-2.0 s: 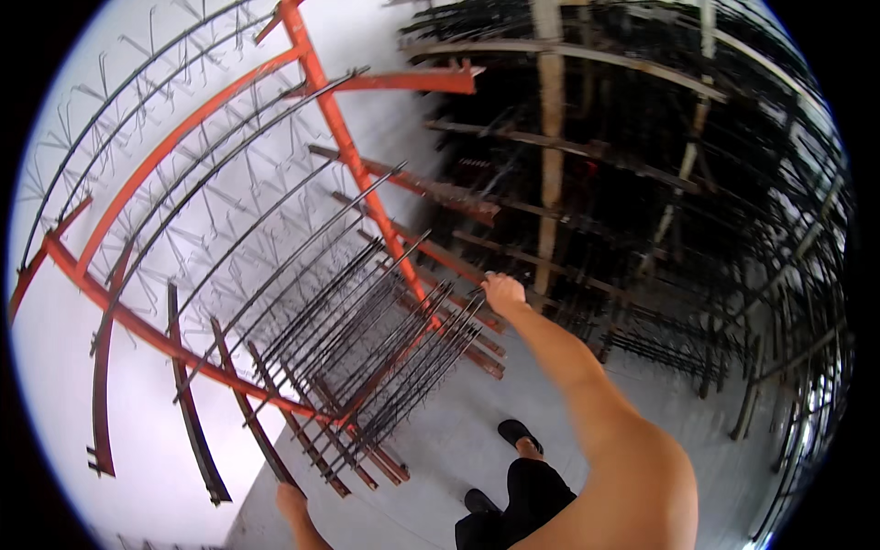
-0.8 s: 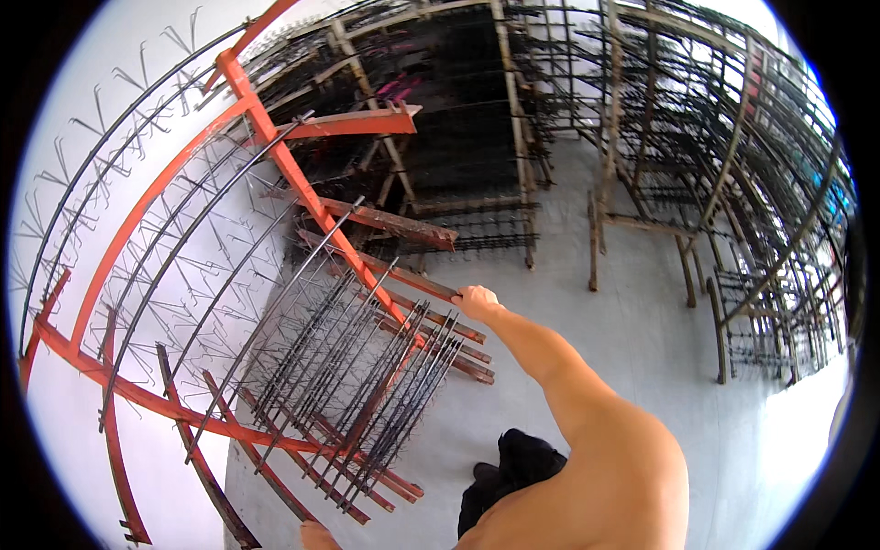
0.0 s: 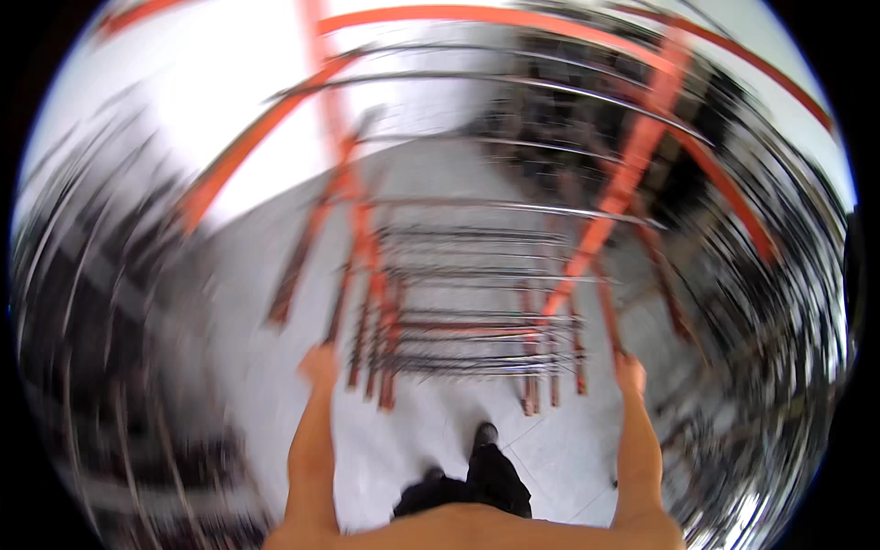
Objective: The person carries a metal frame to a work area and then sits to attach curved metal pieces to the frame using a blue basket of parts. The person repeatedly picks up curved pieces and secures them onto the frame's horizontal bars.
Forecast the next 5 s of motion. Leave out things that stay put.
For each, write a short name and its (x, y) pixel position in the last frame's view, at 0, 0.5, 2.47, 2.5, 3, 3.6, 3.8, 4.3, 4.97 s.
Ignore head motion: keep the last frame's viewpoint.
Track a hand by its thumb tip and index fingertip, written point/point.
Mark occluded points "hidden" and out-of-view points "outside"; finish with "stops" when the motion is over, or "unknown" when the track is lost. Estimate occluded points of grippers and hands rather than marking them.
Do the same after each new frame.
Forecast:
orange metal rack with arms: (481, 206) (448, 210) (501, 274) (509, 275) (567, 368) (620, 454) (643, 490) outside hidden
left hand: (334, 354)/(332, 356) (316, 331)/(317, 333) (343, 525)/(341, 525) (351, 533)/(347, 533) outside outside outside unknown
right hand: (620, 354)/(624, 363) (605, 360)/(613, 352) (652, 343)/(649, 348) (653, 344)/(650, 349) (681, 367)/(677, 368) (697, 409)/(692, 406) (702, 452)/(700, 447) (702, 544)/(703, 539) unknown

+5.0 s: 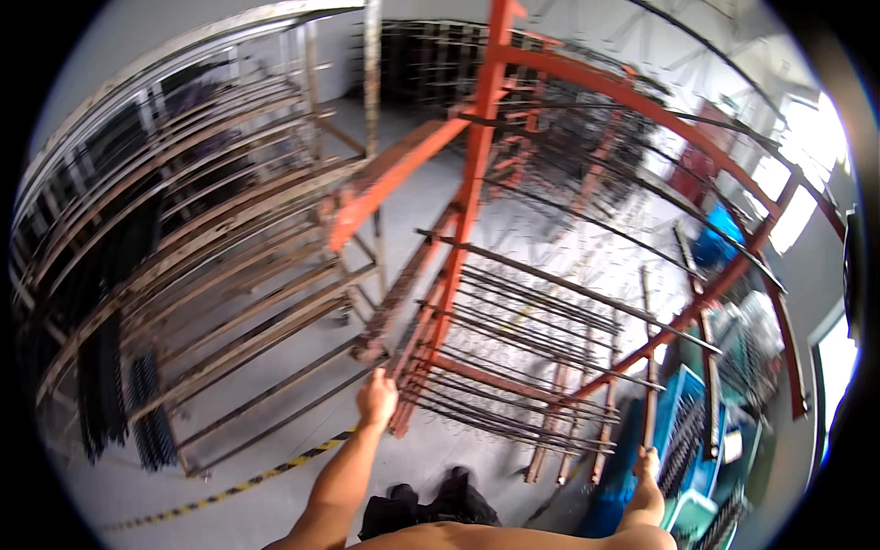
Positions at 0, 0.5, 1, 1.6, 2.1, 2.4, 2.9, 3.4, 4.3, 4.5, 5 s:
orange metal rack with arms: (564, 261) (590, 282) (593, 419) (480, 475) (467, 524) (468, 528) outside outside hidden hidden hidden
left hand: (390, 376)/(385, 370) (372, 370)/(371, 364) (340, 420)/(341, 413) outside/(279, 549) unknown
right hand: (641, 445)/(647, 451) (621, 477)/(624, 484) outside outside outside outside outside outside unknown

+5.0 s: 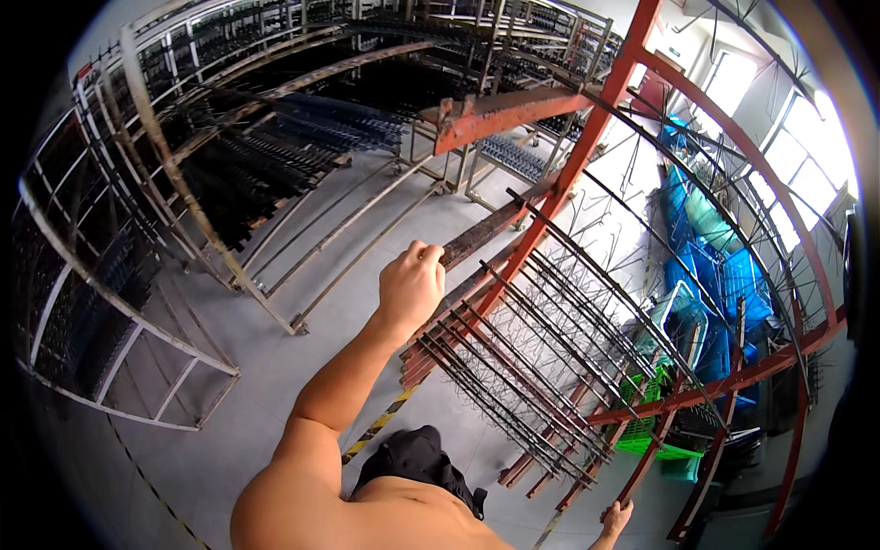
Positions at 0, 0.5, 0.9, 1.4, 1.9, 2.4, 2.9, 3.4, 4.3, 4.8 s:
orange metal rack with arms: (646, 296) (561, 401) (447, 498) outside outside outside hidden hidden hidden hidden
left hand: (436, 262)/(438, 255) (290, 363)/(286, 358) (189, 438)/(183, 433) (123, 460)/(120, 456) (75, 462)/(76, 463) (67, 456)/(66, 455) unknown
right hand: (617, 504)/(627, 498) outside outside outside unknown

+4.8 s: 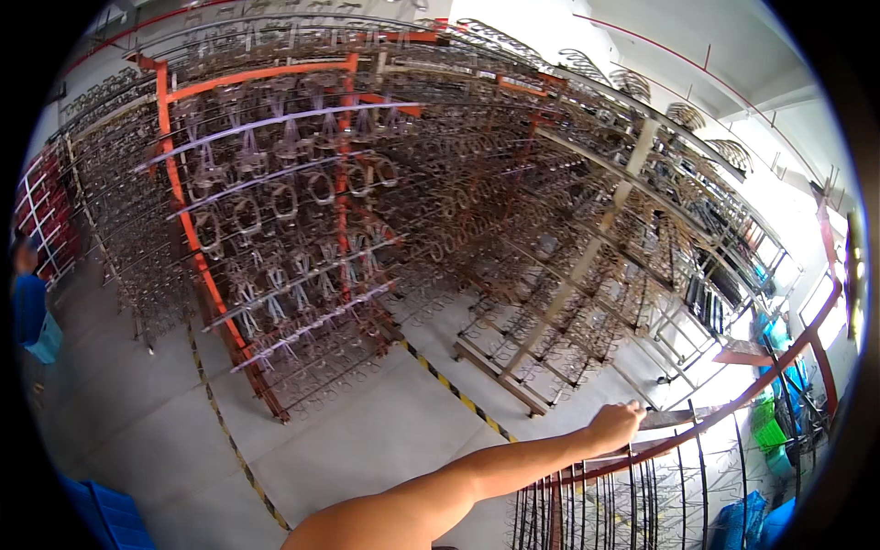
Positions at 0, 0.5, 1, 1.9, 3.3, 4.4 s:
orange metal rack with arms: (708, 495) (668, 521) (598, 548) outside outside hidden
left hand: (633, 420)/(633, 417) (540, 429)/(538, 426) (376, 436)/(382, 431) (151, 393)/(156, 396) (53, 328)/(53, 327) unknown

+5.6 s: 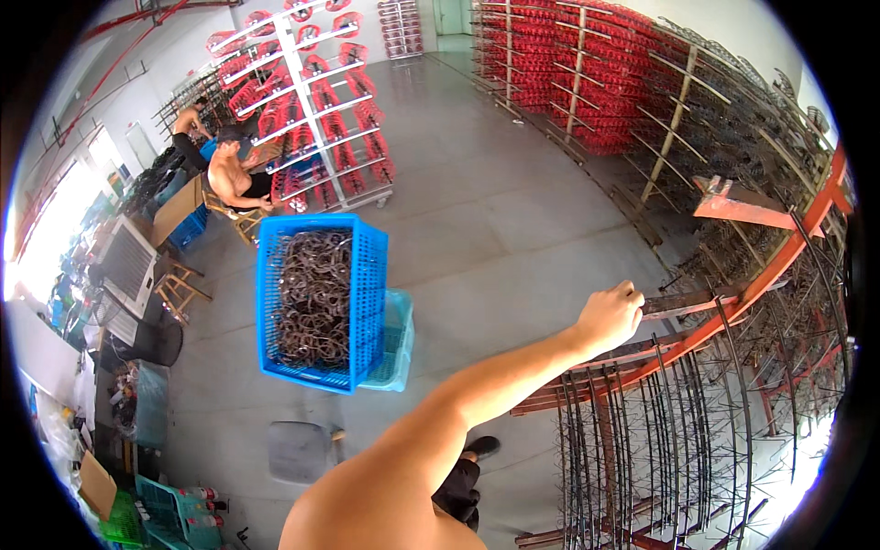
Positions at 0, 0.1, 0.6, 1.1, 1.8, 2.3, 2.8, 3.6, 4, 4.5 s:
orange metal rack with arms: (715, 433) (705, 427) (671, 442) (676, 395) (678, 410) (637, 429) stops
bundle of dark hooked rods: hidden hidden hidden hidden (455, 505) (455, 505) (464, 511) (484, 494) (450, 505) outside
left hand: (636, 307)/(633, 307) (605, 306)/(604, 305) (414, 302)/(416, 305) (305, 303)/(306, 309) (340, 298)/(340, 302) (323, 374)/(322, 364) (402, 371)/(427, 382) (463, 367)/(478, 372) (435, 369)/(449, 375) (441, 502)/(454, 514)

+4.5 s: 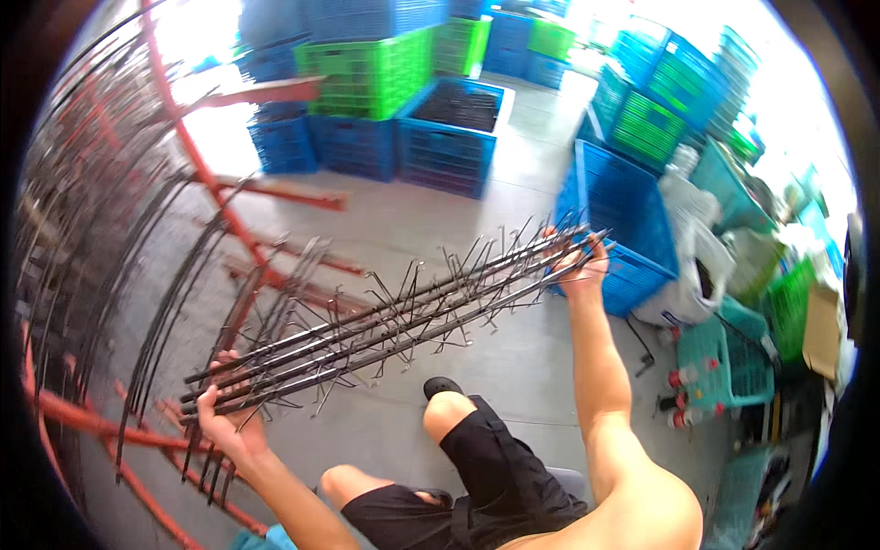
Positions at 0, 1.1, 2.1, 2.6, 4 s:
orange metal rack with arms: (124, 289) (124, 289) (124, 289) (124, 289) (140, 306)
bundle of dark hooked rods: (399, 327) (480, 335) stops
bundle of dark hooked rods: (254, 364) (254, 364) (298, 398) (320, 407) (281, 389)
left hand: (215, 391)/(219, 362) (423, 340)/(419, 346) (217, 488)/(208, 472) (268, 487)/(266, 480) (249, 510)/(237, 518)
right hand: (589, 236)/(567, 228) (550, 335)/(554, 333) (399, 238)/(383, 240) (370, 303)/(363, 307) (365, 248)/(355, 233)

